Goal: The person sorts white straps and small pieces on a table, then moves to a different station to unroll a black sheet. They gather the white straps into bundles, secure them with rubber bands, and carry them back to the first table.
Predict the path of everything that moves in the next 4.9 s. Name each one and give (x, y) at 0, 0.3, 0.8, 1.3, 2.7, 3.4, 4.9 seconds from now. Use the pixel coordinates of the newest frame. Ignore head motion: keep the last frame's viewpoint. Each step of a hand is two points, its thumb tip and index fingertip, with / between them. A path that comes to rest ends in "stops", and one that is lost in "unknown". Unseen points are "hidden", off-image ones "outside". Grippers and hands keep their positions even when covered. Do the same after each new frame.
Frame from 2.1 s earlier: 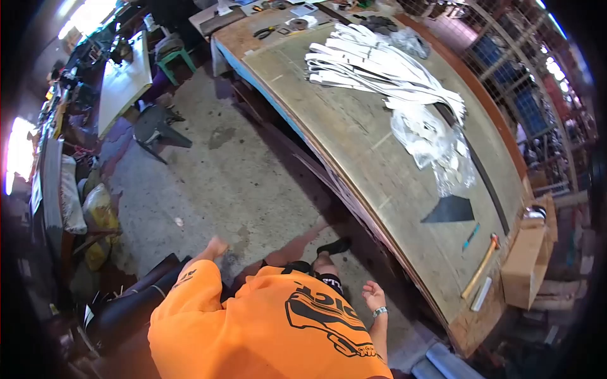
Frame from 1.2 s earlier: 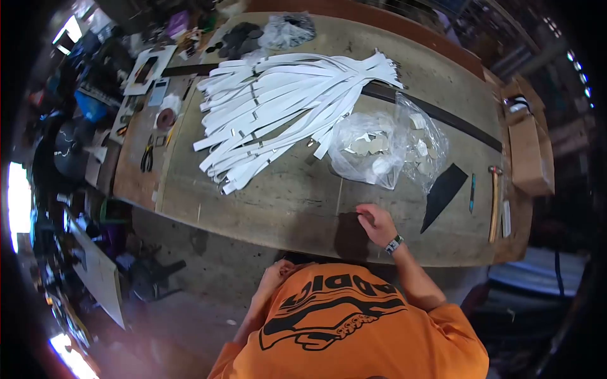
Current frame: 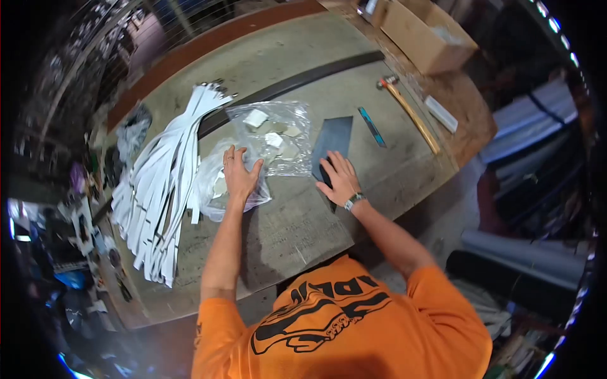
cloudy plastic bag of white pieces: (230, 178) (230, 179) (230, 179) (230, 179) (231, 183) (301, 123) (292, 112)
clear plastic bag of white and grey pieces: (273, 135) (273, 135) (273, 135) (273, 135) (317, 63) stops
dark leather scrap: (332, 147) (332, 136) (340, 125) (342, 116) (357, 112) stops
blue utility knife: (371, 126) (371, 126) (371, 126) (388, 105) (402, 103) stops
wooden-handled hammer: (408, 112) (408, 112) (407, 103) (407, 95) stops
left hand: (260, 162)/(243, 149) (312, 169)/(300, 154) (358, 161)/(351, 142) (362, 148)/(354, 129) (211, 191)/(199, 193) (256, 136)/(245, 129) (213, 187)/(201, 182)
right hand: (322, 183)/(324, 162) (348, 172)/(341, 155) (396, 95)/(398, 87) (392, 108)/(390, 102) (301, 80)/(303, 77) (321, 87)/(322, 79) (217, 152)/(208, 144)

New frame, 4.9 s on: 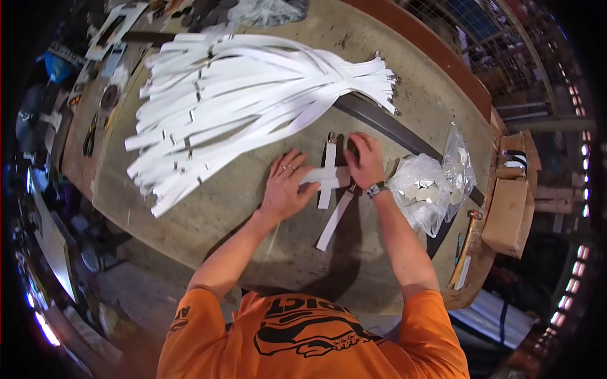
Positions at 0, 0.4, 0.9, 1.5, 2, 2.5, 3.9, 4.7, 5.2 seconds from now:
bundle of long white straps: (242, 99) (246, 93) (243, 101) (250, 99) (244, 92) (260, 95) (250, 65) stops
cloudy plastic bag of white pieces: (419, 192) (419, 192) (419, 192) (419, 192) (419, 192) (419, 192) (419, 192) (417, 191) (404, 172)
dark leather scrap: (438, 237) (438, 237) (438, 237) (438, 237) (438, 237) (438, 237) (438, 237) (446, 229) (452, 222)
bunch of short white straps with clips: (329, 185) (330, 187) (330, 187) (330, 187) (330, 187) (330, 187) (342, 183) (340, 201) (340, 201)
left hand: (313, 179)/(307, 160) (364, 92)/(365, 77) (370, 77)/(371, 68) (258, 146)/(258, 92) (201, 146)/(190, 112) (173, 153)/(156, 115) (337, 211)/(337, 187) (416, 223)/(417, 196) (415, 175)/(424, 152)
right hand: (348, 150)/(351, 134) (372, 102)/(374, 88) (385, 91)/(398, 79) (317, 118)/(327, 79) unknown

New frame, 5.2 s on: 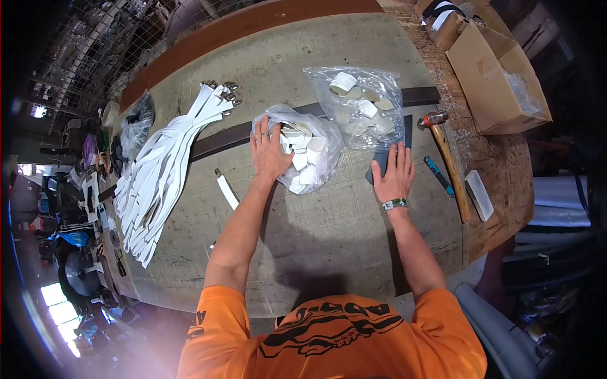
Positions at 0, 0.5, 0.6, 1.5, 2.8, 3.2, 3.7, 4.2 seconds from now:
clear plastic bag of white and grey pieces: (360, 104) (363, 107) (363, 106) (405, 135) (401, 124) (405, 131) (408, 151) (481, 198)
dark leather scrap: (389, 156) (394, 192) stops
left hand: (292, 150)/(277, 124) (294, 184)/(284, 154) (292, 179)/(284, 155) (259, 151)/(248, 141) (368, 235)/(363, 217) (387, 108)/(367, 98) (385, 128)/(376, 117) (469, 182)/(466, 168)
right hand: (376, 162)/(394, 145) (402, 127)/(411, 124) (402, 122)/(406, 121) (452, 164)/(453, 161) (417, 153)/(430, 152) (423, 155)/(428, 153) (438, 164)/(439, 163) (503, 216)/(503, 213)

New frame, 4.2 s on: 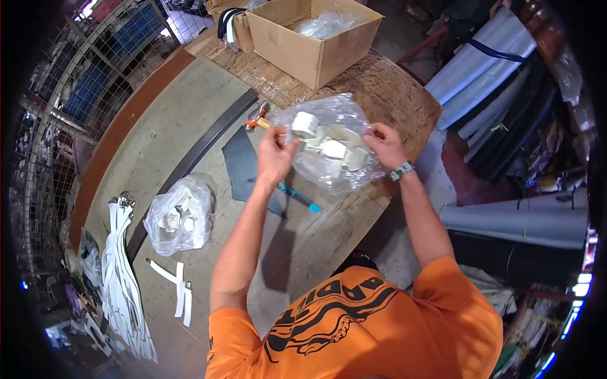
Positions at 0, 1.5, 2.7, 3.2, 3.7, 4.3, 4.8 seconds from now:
clear plastic bag of white and grey pieces: (327, 142) (392, 97) stops
left hand: (295, 142)/(285, 134) (361, 146)/(364, 143) (170, 225)/(167, 227) (181, 240)/(174, 245) (193, 241)/(183, 242) (192, 242)/(183, 242) (176, 254)/(168, 260)
right hand: (364, 137)/(364, 134) (401, 135)/(399, 128) (203, 198)/(217, 190) (193, 218)/(186, 206) (195, 229)/(196, 221) (179, 224)/(182, 223) (189, 190)/(191, 168)

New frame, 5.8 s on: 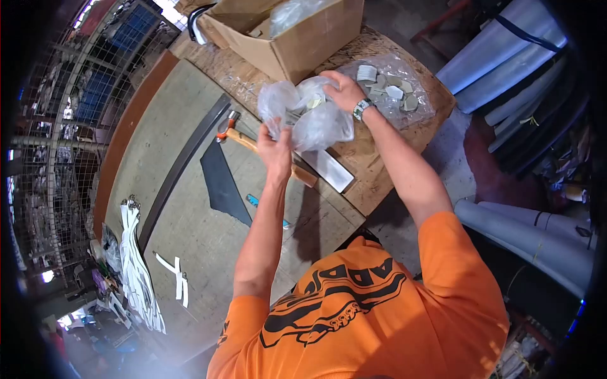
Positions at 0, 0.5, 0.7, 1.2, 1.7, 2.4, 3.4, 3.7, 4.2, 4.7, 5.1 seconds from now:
cloudy plastic bag of white pieces: (305, 114) (324, 111) (324, 109) (317, 106) (317, 106) (317, 106) (317, 106) (317, 106) (317, 106) hidden hidden
dark leather scrap: (221, 183) (221, 183) (221, 183) (217, 185) (232, 206) (210, 274) (218, 294) (227, 286) (223, 287) (223, 287) hidden
blue utility knife: (266, 210) (266, 210) (266, 210) (266, 210) (266, 210) (266, 210) (266, 210) (244, 209) (250, 192) hidden hidden
bunch of short white straps with clips: (177, 277) (177, 277) (177, 277) (177, 277) (179, 278) (176, 256) (199, 208) (197, 207) (197, 207) hidden hidden
left hand: (289, 129)/(280, 122) (309, 112)/(300, 103) (295, 124)/(283, 118) (248, 220)/(232, 214) (185, 284)/(172, 286) (167, 270)/(161, 258) (182, 237)/(168, 222) (232, 299)/(211, 287) (226, 296)/(209, 287) (254, 328)/(238, 322) outside
right hand: (324, 87)/(323, 74) (355, 139)/(354, 133) (358, 140)/(352, 124) (272, 223)/(263, 208) (230, 223)/(228, 203) (232, 285)/(216, 273) (227, 258)/(218, 254) (245, 218)/(242, 213) (247, 210)/(251, 203) (237, 333)/(232, 326) (273, 367)/(273, 362)

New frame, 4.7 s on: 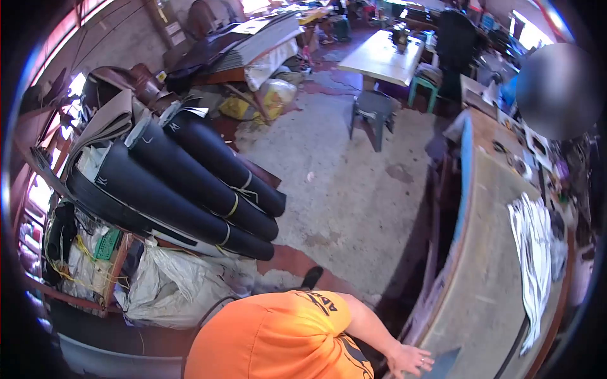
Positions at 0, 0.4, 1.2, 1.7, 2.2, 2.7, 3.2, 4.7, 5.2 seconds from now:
large dark leather sheet with pale backing: (223, 45) (223, 45) (223, 45) (223, 45) (231, 29) (236, 37) (241, 49) (240, 46) (243, 39)
left hand: outside/(419, 376) (335, 225)/(341, 219) (254, 69)/(256, 72) (225, 49)/(231, 51) (213, 30)/(216, 31) (204, 45)/(207, 45) (243, 34)/(235, 32) (236, 32)/(228, 31) (232, 30)/(228, 33)
right hand: (425, 333)/(431, 334) (365, 235)/(368, 239) (310, 93)/(311, 95) (264, 52)/(264, 55) (262, 22)/(261, 12) (279, 17)/(278, 18) (267, 18)/(268, 19) (253, 23)/(250, 26) (247, 24)/(242, 22)

